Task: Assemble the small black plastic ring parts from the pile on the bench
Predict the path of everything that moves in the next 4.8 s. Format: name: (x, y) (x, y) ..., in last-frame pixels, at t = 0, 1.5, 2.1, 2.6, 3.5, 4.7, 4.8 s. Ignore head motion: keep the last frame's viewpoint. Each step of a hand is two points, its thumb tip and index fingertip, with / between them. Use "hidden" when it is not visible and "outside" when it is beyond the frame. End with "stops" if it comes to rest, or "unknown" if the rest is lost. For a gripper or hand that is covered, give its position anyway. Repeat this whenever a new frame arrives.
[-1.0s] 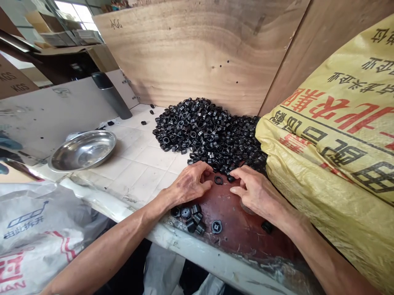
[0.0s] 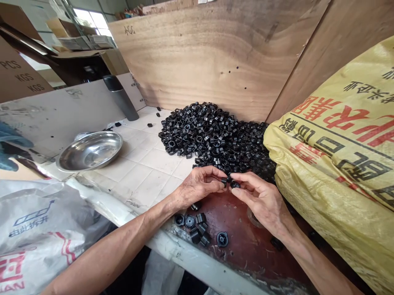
black plastic ring: (223, 183) (227, 182) (228, 184) (228, 197) hidden hidden hidden
black plastic cap: (235, 184) (232, 184) (231, 185) (228, 198) hidden hidden hidden
black plastic ring: hidden hidden hidden hidden (217, 189) (224, 184) (223, 184)
black plastic cap: (277, 243) (277, 243) (277, 243) (277, 243) (277, 243) (234, 191) (234, 190)
left hand: (230, 186)/(228, 178) (231, 188)/(228, 180) (234, 192)/(230, 182) (220, 205)/(232, 198) (218, 191)/(222, 186) (225, 190)/(224, 181) (226, 191)/(224, 182)
right hand: (235, 188)/(232, 179) (236, 190)/(240, 203) (234, 190)/(236, 191) (229, 193)/(229, 203) (268, 228)/(275, 220) (234, 195)/(234, 188) (234, 193)/(234, 188)

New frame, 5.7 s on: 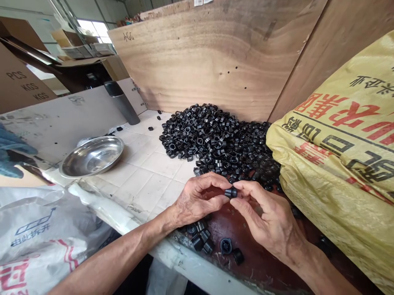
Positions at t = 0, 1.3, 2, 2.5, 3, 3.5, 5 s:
left hand: (228, 200)/(231, 190) (229, 200)/(229, 190) (233, 200)/(230, 190) (232, 199)/(232, 190) (235, 198)/(232, 189) (233, 197)/(232, 188) (221, 196)/(210, 201)
right hand: (237, 198)/(234, 189) (235, 195)/(234, 192) (237, 193)/(234, 193) (236, 192)/(236, 202) (236, 195)/(232, 190) (241, 189)/(240, 204) (249, 251)/(253, 253)

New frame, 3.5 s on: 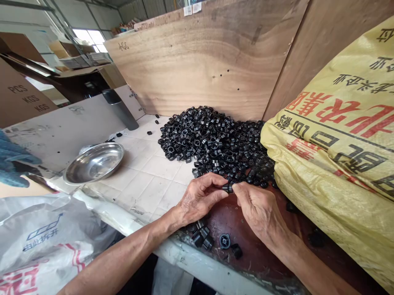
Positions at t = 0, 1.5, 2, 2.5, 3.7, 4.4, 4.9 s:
black plastic cap with cross insert: (225, 241) (225, 241) hidden hidden (233, 186) (231, 189) (229, 186)
left hand: (229, 194)/(228, 186) (218, 195)/(208, 199) (220, 193)/(220, 193) (220, 193)/(222, 185) (229, 191)/(230, 183) (230, 194)/(231, 187) (229, 189)/(228, 184)
right hand: (235, 186)/(236, 201) (247, 245)/(250, 247) (236, 232)/(238, 234) unknown

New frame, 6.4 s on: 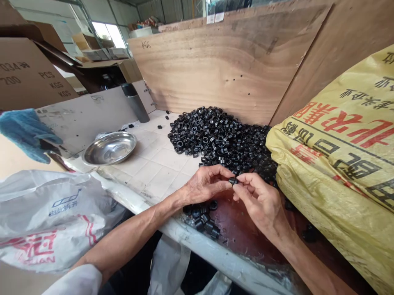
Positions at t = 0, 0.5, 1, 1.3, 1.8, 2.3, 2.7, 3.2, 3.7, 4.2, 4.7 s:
black plastic ring: (232, 181) (222, 189) hidden hidden hidden hidden hidden hidden hidden hidden hidden
black plastic cap with cross insert: (235, 181) (224, 190) hidden hidden hidden hidden hidden hidden hidden hidden hidden
bunch of assembled black plastic parts: (203, 219) (203, 219) (203, 219) (200, 216) (185, 260) hidden hidden hidden hidden hidden hidden
small white plastic bag: (182, 272) (182, 272) (182, 272) (182, 272) (182, 272) (182, 272) (188, 280) (192, 280) (179, 267) stops
left hand: (236, 184)/(234, 180) (223, 193)/(228, 190) (208, 172)/(211, 177) (190, 244)/(198, 193) (177, 270)/(186, 239) (183, 270)/(186, 255) outside/(180, 294) outside outside (201, 187)/(189, 157) (210, 191)/(208, 160)
right hand: (235, 185)/(236, 184) (224, 188)/(231, 198) (210, 222)/(216, 191) (195, 236)/(201, 192) (186, 257)/(177, 236) (191, 265)/(182, 261) outside outside (246, 255)/(244, 240) (267, 218)/(293, 195) (228, 181)/(238, 165)

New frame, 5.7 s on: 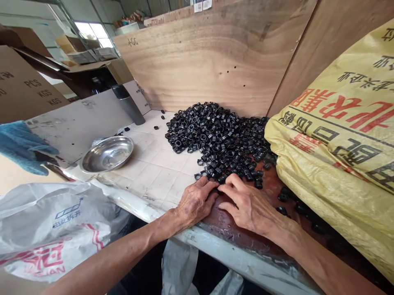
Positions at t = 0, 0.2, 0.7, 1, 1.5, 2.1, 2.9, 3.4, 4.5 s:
black plastic cap: hidden hidden (231, 185) (226, 184) (225, 186) (224, 186) (223, 187) stops
left hand: (215, 193)/(219, 188) (217, 194)/(217, 194) (224, 187)/(222, 182) (221, 185)/(221, 181) (224, 189)/(222, 183) (221, 191)/(222, 185) (221, 190)/(221, 184) (222, 189)/(221, 184) (221, 193)/(221, 184)
right hand: (224, 199)/(221, 194) (227, 195)/(225, 198) (232, 187)/(230, 182) (228, 186)/(229, 182) (228, 188)/(225, 183) (226, 189)/(227, 189) (228, 190)/(225, 189) (227, 192)/(234, 199) (225, 191)/(227, 192)

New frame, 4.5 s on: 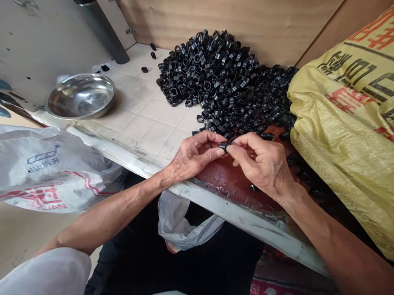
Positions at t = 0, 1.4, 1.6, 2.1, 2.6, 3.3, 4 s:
black plastic ring: (222, 145) (197, 173) stops
black plastic cap: (226, 145) (197, 172) stops
black plastic ring: hidden hidden (207, 141) (213, 145) (219, 140) (226, 141) (230, 144)
black plastic cap: hidden hidden hidden (234, 152) (235, 144) stops
left hand: (226, 151)/(226, 142) (211, 140)/(212, 144) (214, 144)/(211, 145) (213, 151)/(222, 140) (222, 149)/(224, 136) (227, 147)/(219, 150) (229, 151)/(228, 143)
right hand: (231, 149)/(232, 152) (224, 160)/(224, 148) (232, 153)/(233, 148) (234, 156)/(228, 153) (235, 147)/(234, 142) (233, 147)/(234, 142) (237, 146)/(233, 144)

